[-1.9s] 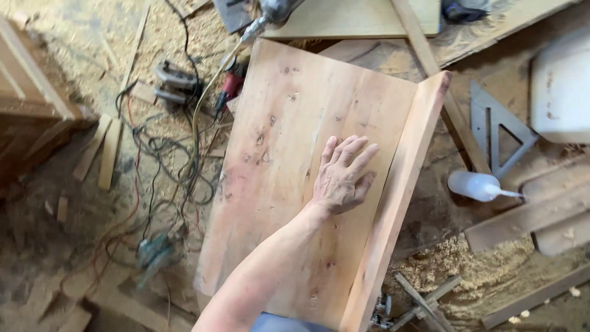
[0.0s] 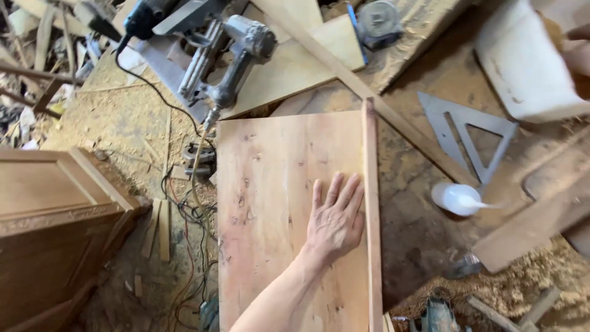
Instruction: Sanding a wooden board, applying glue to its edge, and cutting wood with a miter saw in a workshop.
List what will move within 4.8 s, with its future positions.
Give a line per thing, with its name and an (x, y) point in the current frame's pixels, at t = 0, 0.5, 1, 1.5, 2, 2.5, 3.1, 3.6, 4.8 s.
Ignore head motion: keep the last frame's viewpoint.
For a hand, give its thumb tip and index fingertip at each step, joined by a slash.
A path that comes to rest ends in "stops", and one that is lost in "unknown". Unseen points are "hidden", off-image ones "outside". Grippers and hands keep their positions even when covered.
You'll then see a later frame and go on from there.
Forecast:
wide wooden panel with raised side rail: (297, 235) (297, 235) (297, 235) (297, 235) (303, 229) (304, 228) (304, 228) (303, 227) (312, 222)
left hand: (362, 211)/(364, 184) (358, 217)/(364, 194) (342, 208)/(343, 187) (365, 204)/(360, 172) (366, 178)/(365, 146) (367, 142)/(367, 111) (362, 147)/(366, 114) (362, 136)/(369, 110) (372, 327)/(385, 286)

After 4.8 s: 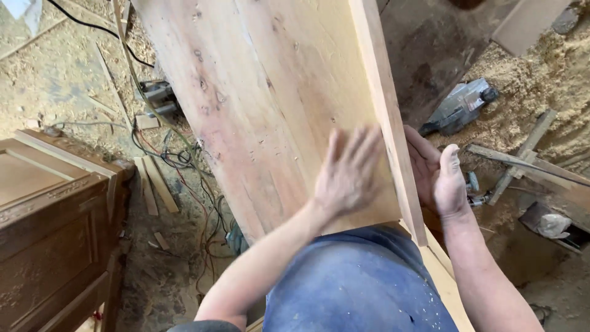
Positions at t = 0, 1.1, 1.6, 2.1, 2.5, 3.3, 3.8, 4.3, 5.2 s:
wide wooden panel with raised side rail: (286, 97) (285, 108) (286, 111) (284, 101) (278, 105) (282, 110) stops
white plastic glue bottle: outside outside outside outside outside outside outside outside (527, 315)
left hand: (381, 187)/(385, 140) (365, 154)/(370, 116) outside (386, 202)/(386, 161) (388, 261)/(394, 211) (375, 290)/(401, 255) (337, 9)/outside outside (371, 279)/(391, 263)
right hand: (457, 144)/(404, 125) (442, 200)/(400, 184) (426, 201)/(399, 178) (404, 206)/(397, 175) (450, 215)/(402, 187) (458, 234)/(402, 206) (440, 202)/(410, 199) outside (506, 313)/(564, 326)

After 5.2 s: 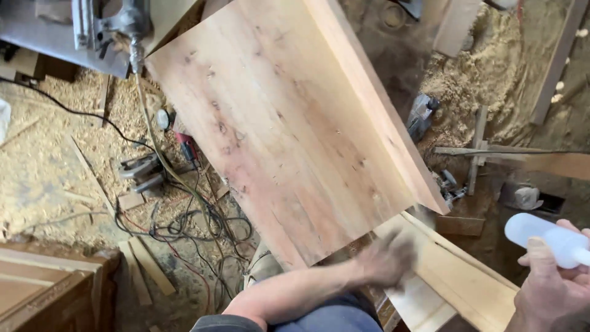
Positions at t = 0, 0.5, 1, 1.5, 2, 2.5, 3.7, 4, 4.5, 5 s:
wide wooden panel with raised side rail: (286, 124) (286, 124) (295, 133) (283, 132) (284, 136) (281, 133) (283, 145) (288, 143) (286, 148) (284, 149)
white plastic glue bottle: (549, 240) (374, 260) (368, 209) (393, 207) (388, 197) (376, 177) (334, 108) (322, 85) (302, 51) (282, 18)
left hand: (409, 264)/(421, 242) (378, 278)/(380, 241) (368, 224)/(371, 197) (392, 219)/(401, 197) (387, 209)/(395, 188) (375, 188)/(380, 167) (338, 119)/(333, 95) (328, 97)/(321, 75) (304, 61)/(300, 37) (283, 31)/(279, 5)
right hand: (532, 242)/(579, 234) (368, 263)/(380, 244) (337, 252)/(319, 250) (327, 255)/(316, 246) (334, 257)/(315, 251) (327, 255)/(318, 246) (323, 256)/(315, 251) (327, 257)/(315, 251) (323, 258)/(317, 252) (321, 258)/(317, 253)

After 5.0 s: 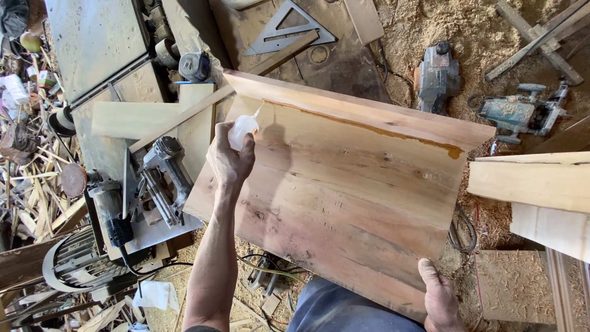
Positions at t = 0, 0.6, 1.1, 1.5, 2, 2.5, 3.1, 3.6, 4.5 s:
wide wooden panel with raised side rail: (327, 194) (327, 195) (327, 195) (326, 196) (318, 188) (318, 188) (329, 193) (332, 189) (327, 177)
white plastic glue bottle: (242, 132) (225, 126) (256, 142) (257, 143) (362, 184) (396, 175) (324, 59) (350, 62) (350, 62)
left hand: (247, 138)/(235, 127) (229, 129)/(217, 122) (263, 146)/(249, 136) (262, 146)/(251, 138) (367, 192)/(358, 183) (404, 183)/(388, 176) (337, 68)/(325, 39) (337, 75)/(338, 28) (302, 231)/(275, 212)
right hand: (424, 263)/(421, 259) (425, 263)/(420, 259) (423, 263)/(417, 258) (421, 263)/(415, 258) (416, 262)/(407, 257) (415, 263)/(405, 256) (409, 254)/(404, 253) (405, 234)/(407, 230) (439, 207)/(439, 187)

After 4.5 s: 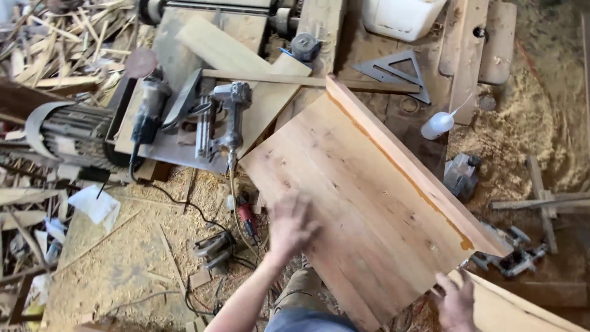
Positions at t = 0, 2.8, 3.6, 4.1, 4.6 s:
wide wooden panel with raised side rail: (364, 198) (353, 204) (381, 197) (393, 216) (393, 216)
left hand: (321, 227)/(310, 198) (233, 228)/(228, 237) (290, 198)/(270, 173) (336, 279)/(320, 252) (335, 298)/(320, 288)
right hand: (436, 275)/(443, 260) (439, 254)/(452, 241) (446, 281)/(453, 276) outside (472, 314)/(468, 290)

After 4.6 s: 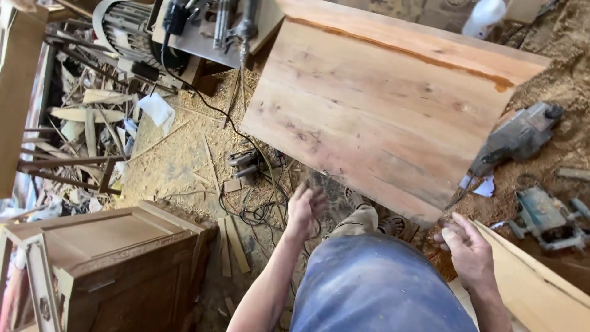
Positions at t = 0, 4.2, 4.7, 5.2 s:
narrow wooden plank with a dark knot: hidden (332, 194) (329, 197) (341, 152)
left hand: (312, 190)/(304, 184) (280, 181)/(303, 174) (267, 173)/(282, 165) (281, 144)/(280, 158)
right hand: (447, 231)/(454, 213) (417, 240)/(402, 212) (429, 234)/(429, 208) (449, 170)/(468, 155)

